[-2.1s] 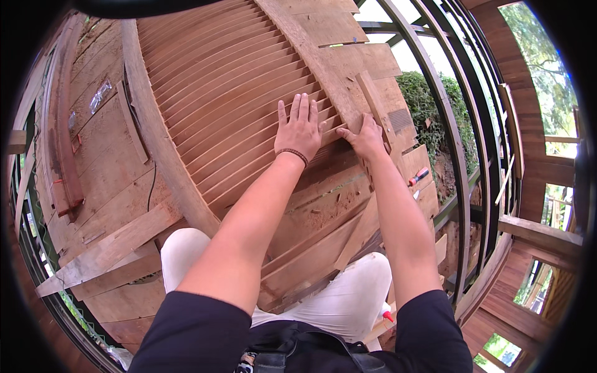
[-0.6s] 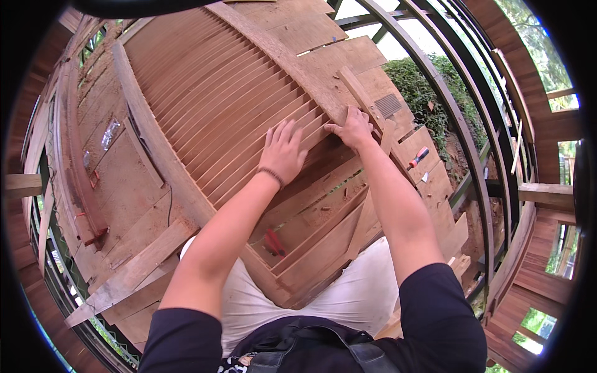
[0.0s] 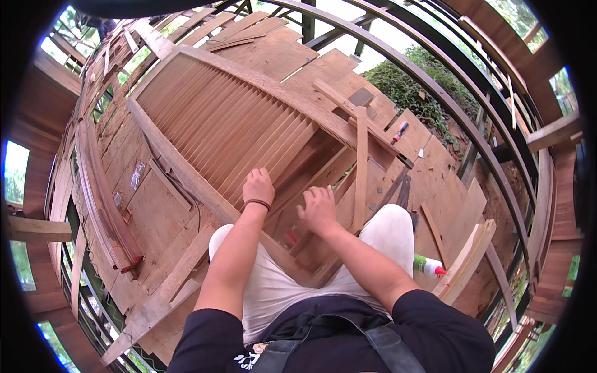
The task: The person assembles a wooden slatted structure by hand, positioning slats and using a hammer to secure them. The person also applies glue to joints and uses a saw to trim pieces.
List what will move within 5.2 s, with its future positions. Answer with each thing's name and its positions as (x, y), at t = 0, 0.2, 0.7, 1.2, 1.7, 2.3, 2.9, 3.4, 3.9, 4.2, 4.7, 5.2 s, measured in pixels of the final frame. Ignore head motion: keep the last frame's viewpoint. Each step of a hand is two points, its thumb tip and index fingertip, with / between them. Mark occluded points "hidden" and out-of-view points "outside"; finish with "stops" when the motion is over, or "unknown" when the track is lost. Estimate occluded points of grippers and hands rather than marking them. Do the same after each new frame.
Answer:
thin wooden slat: (361, 168) (361, 168) (361, 168) (361, 168) (361, 168) (361, 168) (361, 168) (361, 168) (361, 168) (361, 168) (348, 151) (325, 190)
left hand: (271, 186)/(262, 175) (270, 187)/(263, 175) (276, 182)/(270, 177) (276, 187)/(267, 177) (271, 186)/(262, 177) (271, 186)/(263, 177) (271, 185)/(262, 176) outside (357, 293)/(388, 286) (263, 202)/(269, 195) (239, 181)/(245, 179) (281, 198)/(288, 183)
right hand: (299, 206)/(306, 195) (293, 214)/(301, 203) (295, 217)/(303, 205) (295, 218)/(302, 209) (295, 217)/(302, 210) (295, 217)/(300, 209) (296, 214)/(300, 207) (294, 215)/(298, 213) (295, 198)/(297, 198) (362, 150)/(374, 144) (339, 156)/(337, 154) (302, 191)/(299, 185)

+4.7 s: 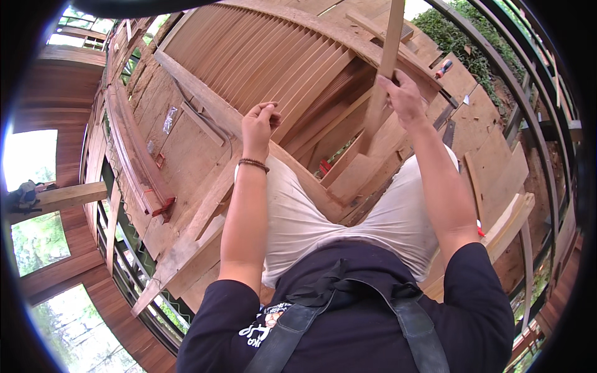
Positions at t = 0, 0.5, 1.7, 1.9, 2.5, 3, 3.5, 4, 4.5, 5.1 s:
thin wooden slat: (385, 73) (358, 107) (322, 85) (324, 85) (323, 84) (330, 93) (329, 91) (327, 86) (319, 86) (323, 94)
left hand: (269, 105)/(276, 103) (312, 117)/(320, 102) (316, 90)/(316, 103) (318, 91)/(316, 106) (318, 90)/(315, 104) (326, 98)/(322, 110) (326, 102)/(311, 98) (323, 103)/(313, 88) (312, 106)/(306, 86) (319, 112)/(316, 90)
right hand: (377, 81)/(375, 80) (336, 112)/(331, 105) (371, 97)/(389, 78) (371, 98)/(389, 78) (372, 97)/(389, 79) (372, 97)/(389, 80) (370, 99)/(388, 82) (371, 98)/(387, 82) (361, 101)/(379, 82) (439, 191)/(448, 192)

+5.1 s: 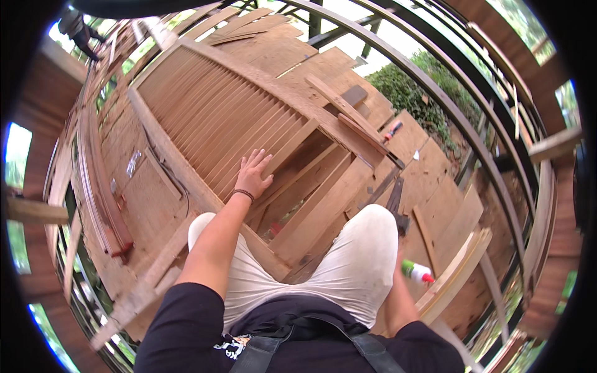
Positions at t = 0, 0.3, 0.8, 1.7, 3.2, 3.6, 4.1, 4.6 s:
dark-handled hatchet hammer: (396, 209) (396, 209) (431, 192) (348, 112) (389, 200) stops
left hand: (270, 177)/(270, 155) (274, 177)/(273, 154) (277, 175)/(276, 152) (279, 174)/(278, 152) (287, 135)/(273, 122) (287, 134)/(274, 121) (281, 155)/(271, 141) (262, 175)/(261, 175)
right hand: (389, 244)/(399, 243) (384, 248)/(390, 249) (420, 210)/(429, 209) (358, 133)/(366, 124) (372, 248)/(379, 249) (376, 245)/(383, 244) (399, 194)/(403, 192) (278, 155)/(292, 167)

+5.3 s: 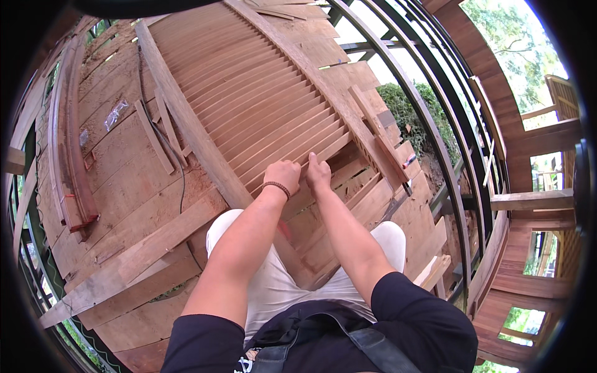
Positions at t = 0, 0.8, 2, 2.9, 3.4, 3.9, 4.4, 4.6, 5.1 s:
left hand: (295, 185)/(292, 173) (233, 153)/(224, 136) (230, 156)/(223, 136) (232, 154)/(224, 136) (231, 154)/(223, 135) (229, 155)/(222, 136) (229, 156)/(222, 136) stops
right hand: (311, 153)/(312, 167) (305, 156)/(302, 172) (305, 156)/(303, 173) (287, 171)/(292, 186) (269, 181)/(278, 193) (315, 149)/(315, 165) (318, 145)/(323, 156) stops

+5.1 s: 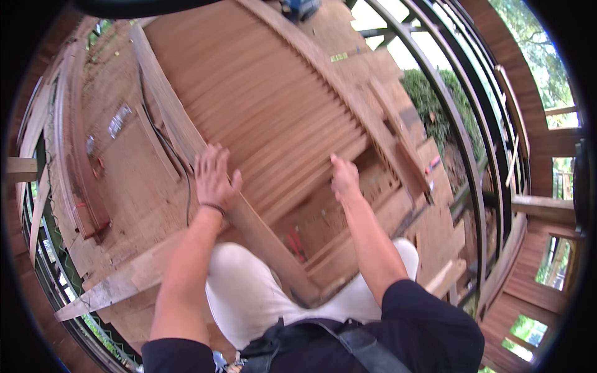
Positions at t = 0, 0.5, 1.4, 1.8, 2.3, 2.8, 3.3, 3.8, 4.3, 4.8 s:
left hand: (234, 173)/(225, 150) (236, 172)/(226, 150) (240, 168)/(229, 148) (234, 171)/(224, 148) (232, 165)/(221, 144) (177, 291)/(207, 269) (308, 228)/(299, 218) (299, 235)/(293, 238) stops
right hand: (333, 154)/(337, 165) (329, 155)/(333, 168) (303, 171)/(307, 182) (300, 174)/(307, 187) (350, 199)/(351, 200) (342, 197)/(346, 195) (338, 198)/(341, 194) (349, 198)/(345, 195) (316, 261)/(317, 257) (301, 288)/(304, 277)

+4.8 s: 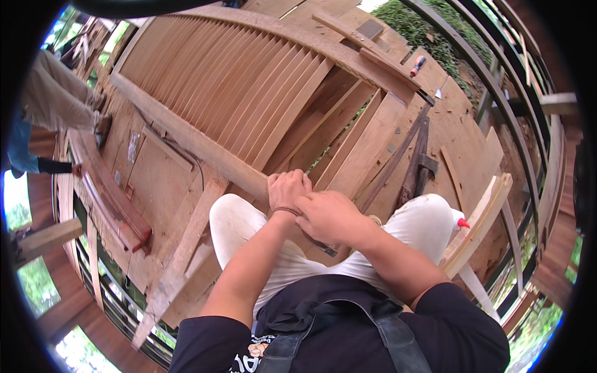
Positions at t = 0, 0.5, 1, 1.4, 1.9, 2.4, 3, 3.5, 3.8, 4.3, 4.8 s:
left hand: (304, 176)/(301, 183) (311, 179)/(308, 183) (346, 149)/(345, 158) (345, 151)/(340, 167) (352, 171)/(347, 169) (362, 171)/(351, 164) (362, 172)/(351, 164) (362, 172)/(352, 164) (362, 172)/(352, 164) (361, 173)/(352, 165) (358, 173)/(347, 165)
right hand: (300, 221)/(304, 211) (351, 251)/(357, 227) (311, 295)/(302, 272) (325, 284)/(316, 261) (312, 280)/(308, 258) (322, 284)/(314, 257) (321, 284)/(313, 258) (321, 283)/(313, 257) (324, 283)/(315, 257) (320, 284)/(313, 258) (318, 287)/(308, 262)

